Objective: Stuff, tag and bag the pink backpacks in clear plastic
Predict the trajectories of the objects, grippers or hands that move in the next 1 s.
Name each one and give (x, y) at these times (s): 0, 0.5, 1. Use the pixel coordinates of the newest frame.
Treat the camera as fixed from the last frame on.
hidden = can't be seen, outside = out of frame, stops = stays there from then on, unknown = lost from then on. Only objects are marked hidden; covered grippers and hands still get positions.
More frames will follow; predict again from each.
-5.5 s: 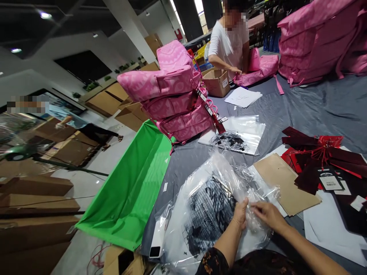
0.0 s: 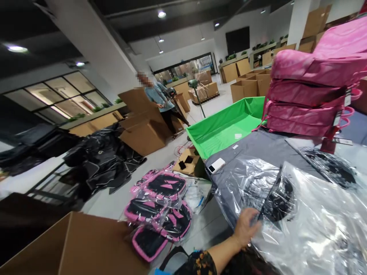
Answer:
stack of clear printed plastic bags: (313, 222) (317, 230) (320, 239)

